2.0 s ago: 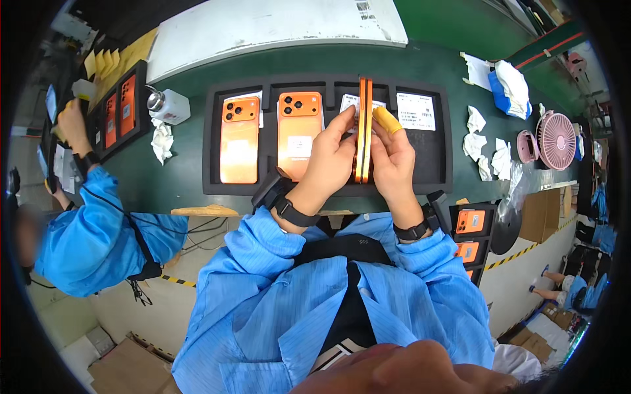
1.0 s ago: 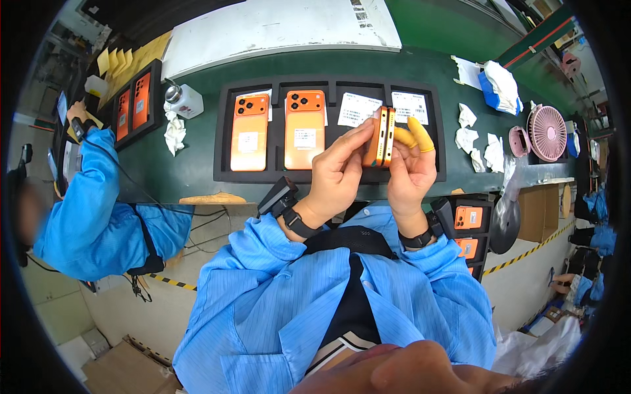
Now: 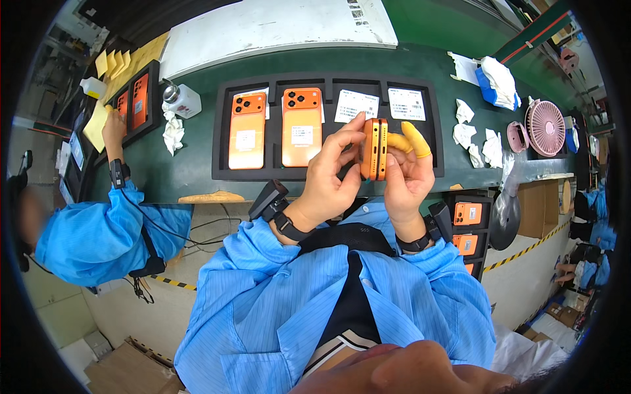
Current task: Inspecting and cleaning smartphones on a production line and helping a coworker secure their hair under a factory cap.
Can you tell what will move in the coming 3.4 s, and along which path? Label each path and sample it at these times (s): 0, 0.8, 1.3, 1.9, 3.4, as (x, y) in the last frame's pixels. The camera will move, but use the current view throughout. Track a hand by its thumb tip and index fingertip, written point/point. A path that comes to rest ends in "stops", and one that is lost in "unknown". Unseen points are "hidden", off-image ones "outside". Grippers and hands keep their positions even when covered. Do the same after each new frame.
orange smartphone: (372, 149) (372, 136) (375, 104) (357, 104) (377, 106)
orange smartphone: (383, 150) (393, 132) (442, 96) (403, 105) (424, 107)
left hand: (356, 170)/(363, 136) (369, 172)/(375, 115) (357, 123)/(402, 104) (332, 122)/(360, 111) (281, 146)/(261, 110)
right hand: (391, 159)/(408, 126) (395, 146)/(401, 113) (456, 122)/(461, 100) (409, 152)/(410, 135) (304, 146)/(320, 119)

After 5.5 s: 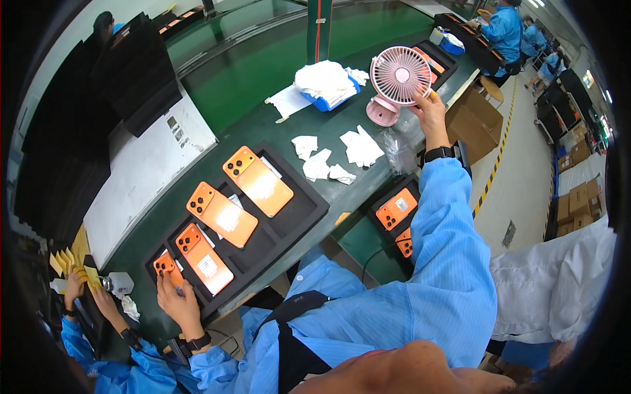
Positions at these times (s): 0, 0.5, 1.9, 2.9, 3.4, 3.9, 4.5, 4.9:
pink desk fan: (398, 80) (399, 81) (398, 80) (268, 216) (210, 182) (188, 186) (182, 185) (182, 184)
right hand: (414, 94)/(418, 87) (409, 104)/(411, 98) (421, 104)/(424, 92) (283, 189)/(264, 167) (272, 200)/(258, 190) (251, 222)/(240, 212) (245, 223)/(237, 213) (248, 229)/(246, 203)

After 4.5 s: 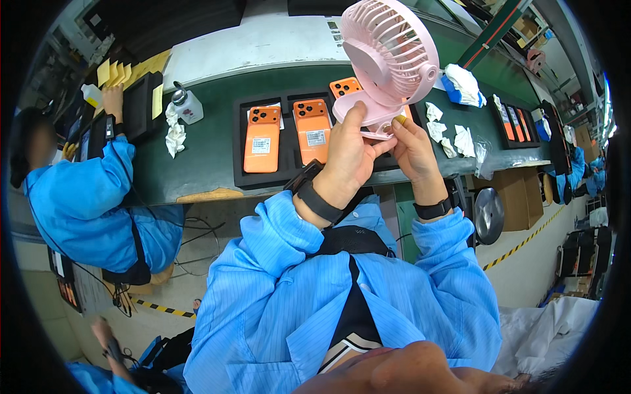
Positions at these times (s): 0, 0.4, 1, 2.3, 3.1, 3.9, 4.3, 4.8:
pink desk fan: (387, 61) (388, 60) (392, 63) (383, 63) (380, 68) (380, 69) (389, 73) (389, 74)
left hand: (359, 103)/(375, 101) (360, 104)/(369, 99) (364, 108)/(365, 99) (366, 110)/(369, 104) (364, 112)/(372, 117) (365, 112)/(368, 117) (370, 117)/(371, 117) (370, 121)/(370, 120)
right hand: (396, 122)/(385, 114) (399, 126)/(397, 112) (407, 106)/(419, 91) (428, 90)/(415, 86) (413, 89)/(416, 70) (408, 95)/(413, 70) (416, 106)/(424, 75) (416, 109)/(426, 76)

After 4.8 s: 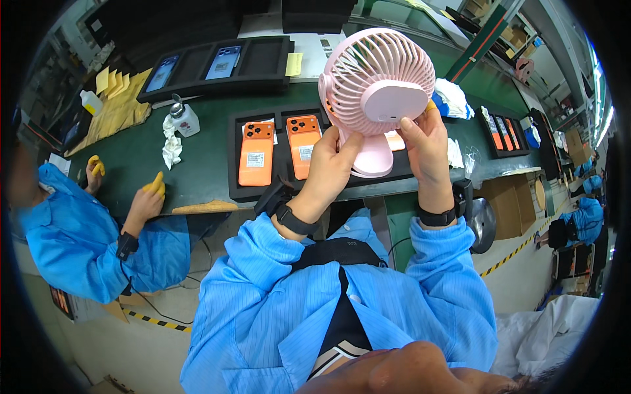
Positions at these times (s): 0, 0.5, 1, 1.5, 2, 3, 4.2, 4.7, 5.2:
pink desk fan: (378, 90) (379, 92) (379, 100) (383, 100) (368, 100) (366, 98) (373, 103) (398, 113) (449, 144)
left hand: (360, 135)/(360, 135) (362, 134)/(361, 130) (361, 135)/(358, 126) (367, 139)/(365, 133) (355, 139)/(354, 141) (350, 137)/(351, 138) (355, 142)/(347, 132) (379, 152)/(366, 133) (417, 180)/(416, 165)
right hand: (403, 122)/(412, 91) (388, 128)/(419, 92) (383, 127)/(408, 95) (408, 114)/(416, 93) (396, 90)/(398, 79) (375, 122)/(403, 83) (384, 145)/(411, 96) (392, 152)/(392, 136) (447, 158)/(437, 147)

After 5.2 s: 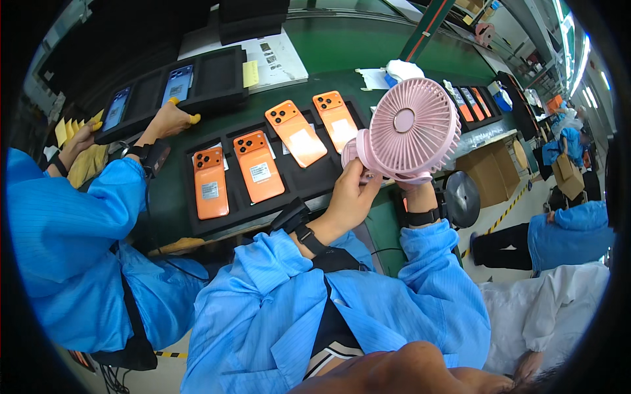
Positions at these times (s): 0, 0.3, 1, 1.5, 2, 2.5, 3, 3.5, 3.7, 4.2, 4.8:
pink desk fan: (409, 133) (416, 144) (400, 131) (404, 131) (365, 108) (385, 111) (443, 112) (458, 103) (463, 103) (461, 101) (463, 105)
left hand: (378, 180)/(375, 163) (385, 196)/(389, 183) (374, 179)/(375, 172) (371, 173)/(370, 164) (350, 157)/(349, 151) (360, 160)/(357, 149) (333, 163)/(332, 149) (313, 176)/(314, 168) (314, 178)/(316, 172) stops
right hand: (410, 147)/(399, 135) (426, 145)/(415, 131) (413, 129)/(403, 114) (403, 129)/(395, 114) (377, 174)/(381, 146) (387, 155)/(384, 144) (450, 140)/(450, 132) (464, 124)/(464, 119) (467, 125)/(467, 117) (466, 121)/(463, 116) (465, 129)/(464, 124)

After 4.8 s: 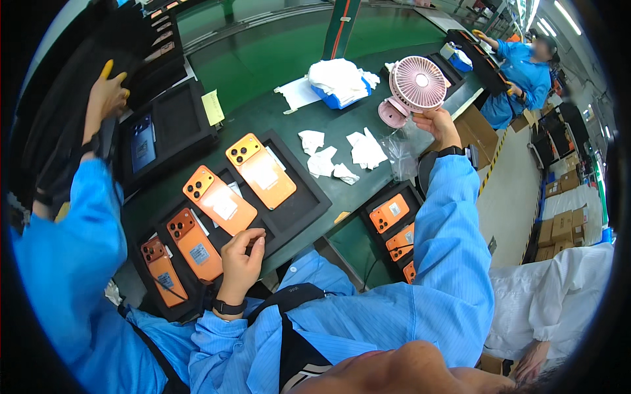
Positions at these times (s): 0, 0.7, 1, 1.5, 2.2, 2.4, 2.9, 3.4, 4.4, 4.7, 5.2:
right hand: (424, 113)/(421, 107) (428, 103)/(434, 94) (428, 107)/(438, 94) (427, 115)/(431, 108) (424, 116)/(428, 110) (423, 115)/(425, 110) (415, 113)/(415, 111) (416, 124)/(418, 122) (299, 204)/(293, 198) (298, 204)/(292, 197) (289, 209)/(286, 203)

